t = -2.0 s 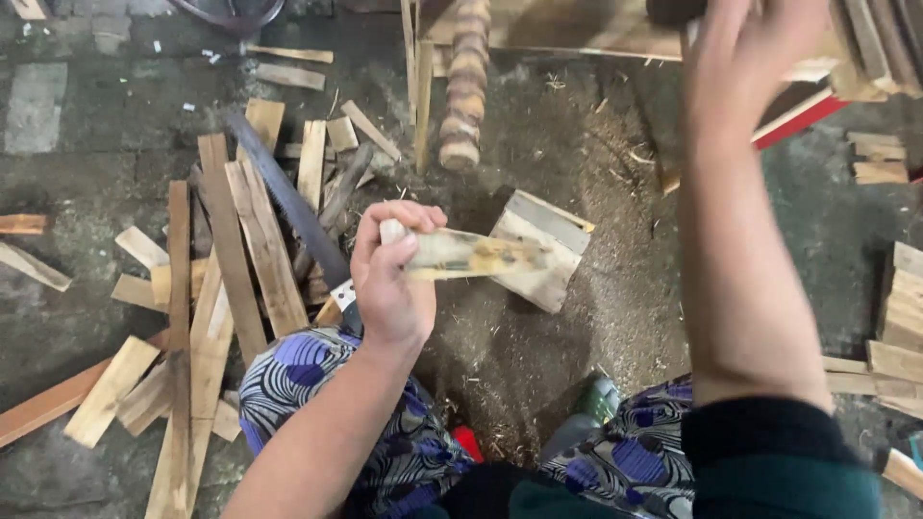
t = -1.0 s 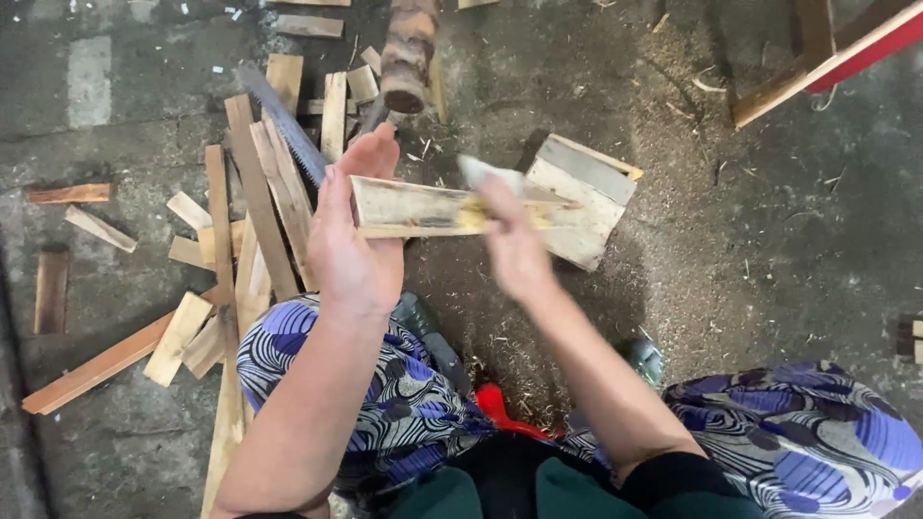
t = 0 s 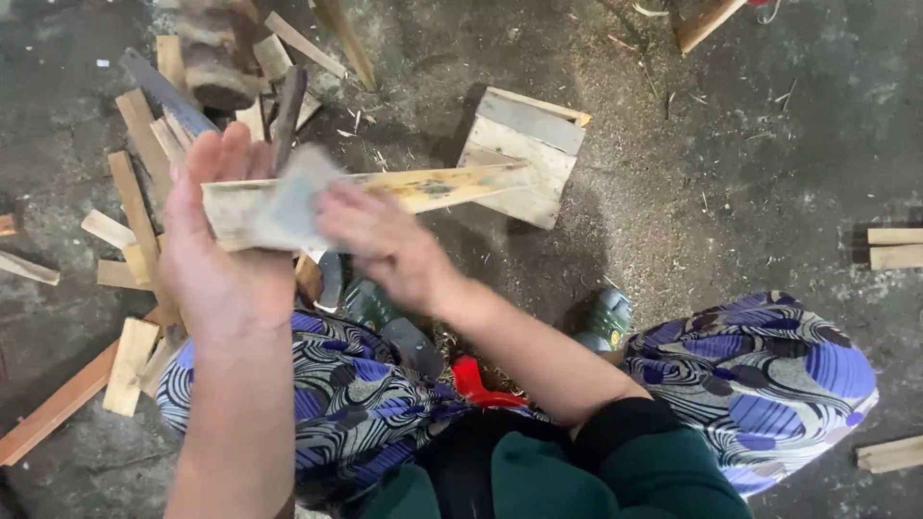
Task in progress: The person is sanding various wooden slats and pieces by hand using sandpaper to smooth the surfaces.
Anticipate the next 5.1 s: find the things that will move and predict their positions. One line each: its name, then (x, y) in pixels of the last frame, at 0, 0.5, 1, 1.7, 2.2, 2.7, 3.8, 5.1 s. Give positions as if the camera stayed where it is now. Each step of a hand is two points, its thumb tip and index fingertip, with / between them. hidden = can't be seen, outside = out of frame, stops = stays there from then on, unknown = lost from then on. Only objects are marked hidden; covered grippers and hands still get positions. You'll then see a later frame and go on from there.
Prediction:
pale wooden slat with yellow and dark stains: (368, 196) (353, 190) (354, 190) (388, 210) (367, 199) (355, 186) (348, 207) (333, 220)
round sandpaper disc: (300, 205) (424, 159) (413, 157) (228, 189) (526, 177) (377, 140) (494, 153) (489, 201)
left hand: (185, 178)/(206, 140) (155, 170)/(182, 153) (156, 171)/(185, 154) (160, 216)/(199, 153) (212, 136)/(207, 115) (295, 118)/(304, 147) (40, 167)/(170, 161) (65, 172)/(125, 156)
right hand: (361, 248)/(332, 210) (446, 197)/(429, 168) (445, 194)/(430, 163) (279, 264)/(234, 212) (518, 200)/(516, 180) (413, 194)/(385, 149) (502, 184)/(503, 172) (468, 208)/(467, 196)

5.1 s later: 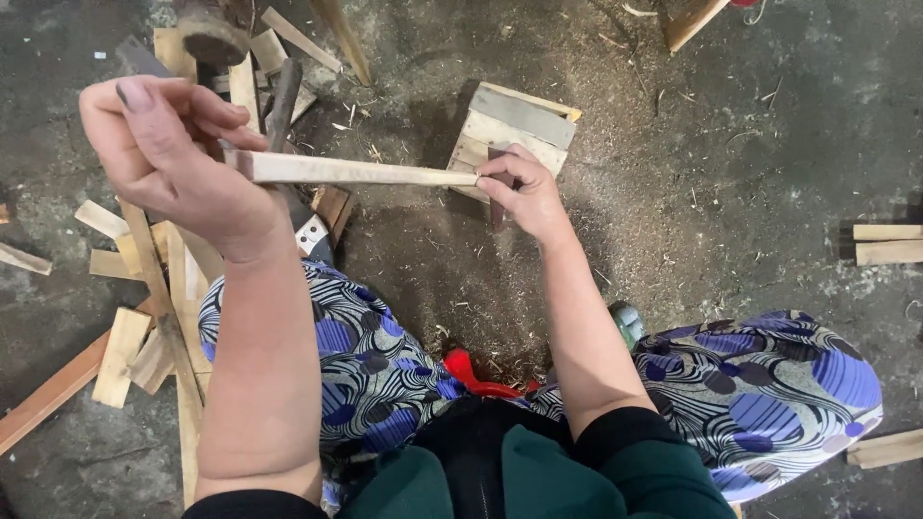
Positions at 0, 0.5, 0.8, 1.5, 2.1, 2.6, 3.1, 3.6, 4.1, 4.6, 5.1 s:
pale wooden slat with yellow and dark stains: (363, 172) (357, 170) (362, 174) (356, 169) (354, 170) (353, 171) (356, 167) (370, 157) (359, 159) (380, 171) (388, 170)
round sandpaper disc: (499, 180) (496, 188) (499, 188) (504, 155) (503, 158) (507, 245) (487, 245) (627, 211) (404, 128) (525, 169) (533, 182)
left hand: (123, 102)/(173, 98) (138, 79)/(198, 88) (161, 78)/(210, 105) (149, 73)/(199, 101) (149, 74)/(197, 104) (158, 69)/(205, 95) (154, 59)/(202, 87) (126, 58)/(172, 78) (191, 75)/(252, 88) (244, 75)/(237, 64) (231, 66)/(235, 38)
right hand: (479, 187)/(478, 175) (485, 176)/(487, 179) (494, 174)/(491, 177) (481, 185)/(481, 183) (492, 174)/(494, 179) (481, 177)/(490, 203) (503, 181)/(500, 197) (665, 206)/(660, 206) (384, 171)/(381, 124) (514, 169)/(513, 179) (530, 181)/(532, 174)

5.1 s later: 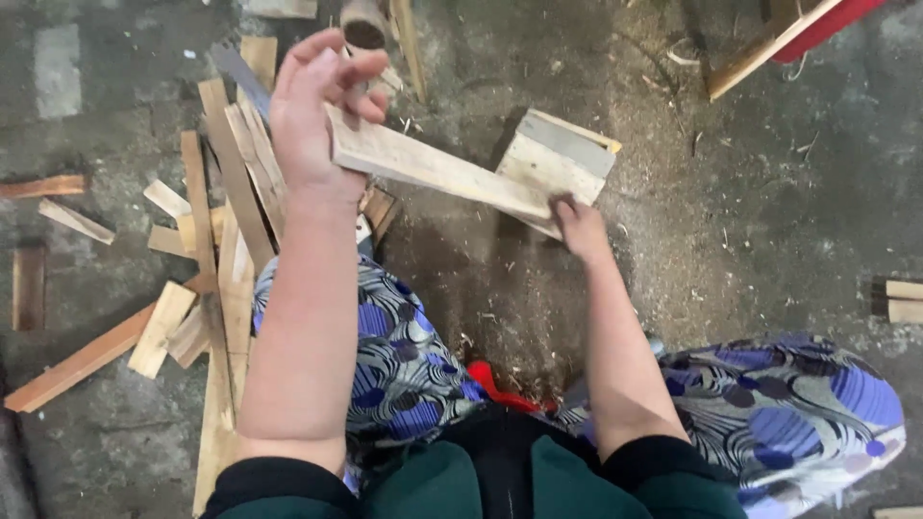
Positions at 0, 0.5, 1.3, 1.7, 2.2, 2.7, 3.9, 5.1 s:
pale wooden slat with yellow and dark stains: (444, 172) (423, 169) (424, 162) (438, 137) (438, 133) (444, 138) (437, 163) (410, 140)
round sandpaper disc: (562, 206) (489, 154) (507, 154) (514, 126) (514, 117) (530, 119) (484, 135) (455, 138)
left hand: (324, 62)/(331, 39) (329, 73)/(338, 66) (272, 65)/(341, 61) (404, 100)/(393, 64) (403, 102)/(390, 59) (429, 117)/(401, 48) (389, 86)/(398, 38) (319, 78)/(327, 101)
right hand: (560, 205)/(561, 199) (459, 196)/(451, 160) (447, 191)/(469, 159) (487, 152)/(485, 136) (477, 144)/(482, 142) (483, 158)/(499, 135) (483, 197)/(472, 153) (460, 187)/(447, 142)

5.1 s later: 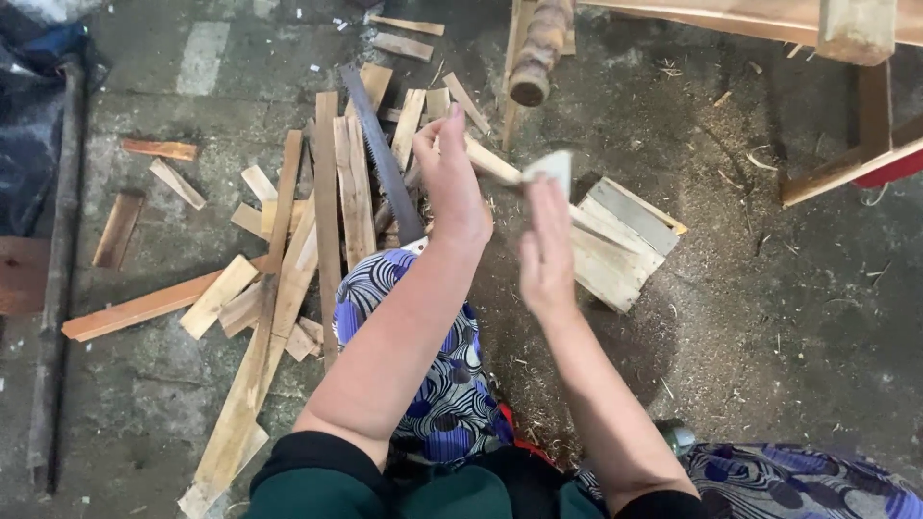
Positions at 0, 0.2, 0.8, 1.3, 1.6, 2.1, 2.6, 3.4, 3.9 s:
pale wooden slat with yellow and dark stains: (508, 173) (535, 182) (550, 187) (523, 196) (558, 211) (521, 186) (515, 175) (581, 201) (566, 203)
round sandpaper disc: (547, 180) (592, 193) (574, 157) (546, 171) (637, 249) (537, 174) (537, 167) (614, 183) (587, 169)
left hand: (450, 105)/(444, 125) (479, 108)/(454, 121) (542, 155)/(549, 124) (521, 169)/(530, 145) (513, 169)/(521, 141) (471, 142)/(490, 124) (484, 138)/(483, 119) (576, 171)/(538, 182) (561, 167)/(544, 188)
right hand: (540, 224)/(538, 181) (578, 221)/(585, 193) (576, 211)/(576, 178) (553, 228)/(540, 178) (631, 249)/(636, 246) (555, 227)/(532, 193) (555, 219)/(546, 177) (613, 221)/(622, 188) (582, 222)/(582, 177)

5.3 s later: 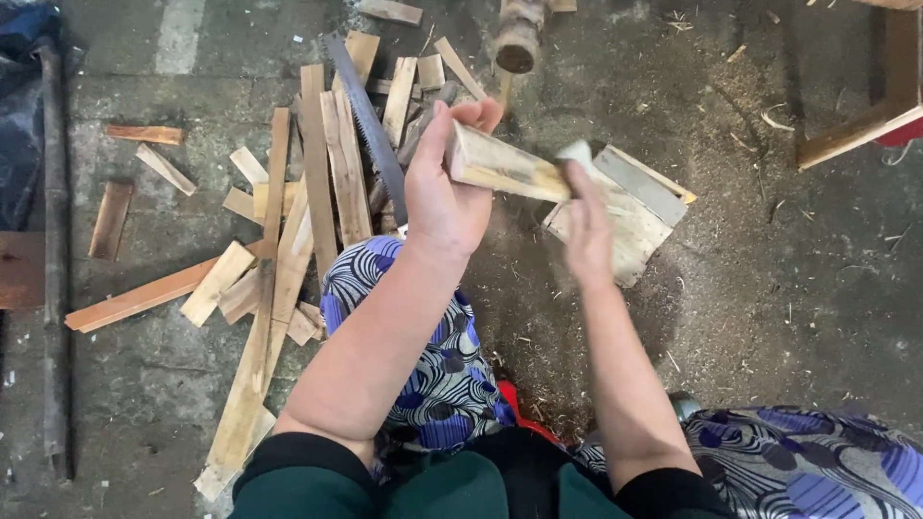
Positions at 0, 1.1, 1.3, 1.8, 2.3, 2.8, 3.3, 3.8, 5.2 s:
pale wooden slat with yellow and dark stains: (526, 173) (512, 184) (515, 186) (527, 181) (533, 181) (546, 174) (546, 176) (551, 169) (542, 173)
round sandpaper disc: (574, 163) (514, 175) (616, 204) (582, 163) (555, 152) (566, 152) (614, 197) (618, 192) (614, 202)
left hand: (436, 111)/(471, 111) (392, 110)/(406, 133) (384, 109)/(399, 126) (434, 110)/(428, 115) (517, 126)/(493, 151) (492, 126)/(500, 85) (483, 133)/(499, 99) (492, 156)/(506, 121) (499, 167)/(504, 120)
right hand: (574, 206)/(569, 175) (502, 228)/(495, 181) (611, 211)/(613, 190) (570, 204)/(569, 163) (556, 201)/(556, 158) (559, 201)/(563, 157) (611, 213)/(614, 196) (613, 209)/(617, 187) (608, 217)/(614, 201)

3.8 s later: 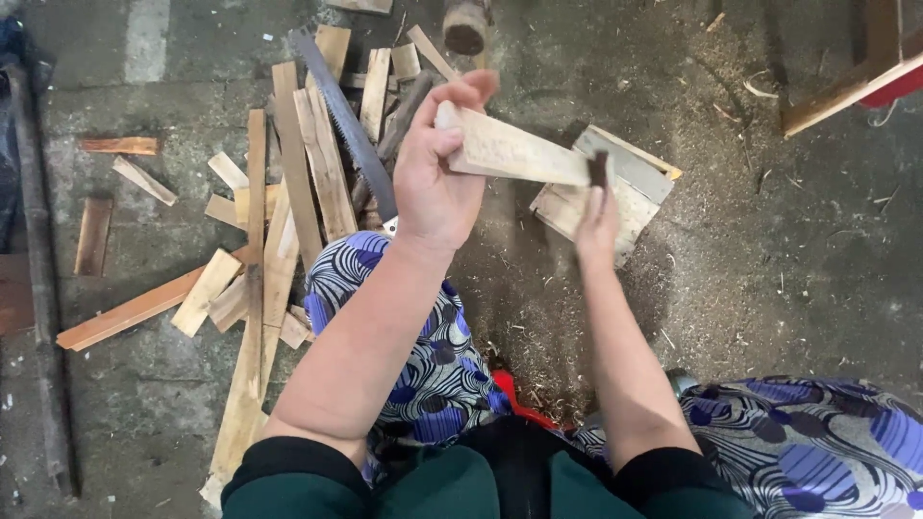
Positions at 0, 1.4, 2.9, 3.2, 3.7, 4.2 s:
pale wooden slat with yellow and dark stains: (519, 154) (512, 158) (550, 176) (587, 182) (550, 170) (546, 174)
round sandpaper disc: (600, 170) (599, 181) (616, 194) (537, 138) (596, 245) (547, 246)
left hand: (458, 145)/(467, 107) (467, 156)/(468, 106) (448, 109)/(489, 92) (456, 110)/(497, 91) (449, 113)/(474, 93) (462, 126)/(489, 103)
right hand: (596, 189)/(599, 165) (593, 196)/(598, 180) (616, 196)/(615, 174) (512, 193)/(494, 164) (618, 230)/(625, 212) (561, 217)/(559, 213)

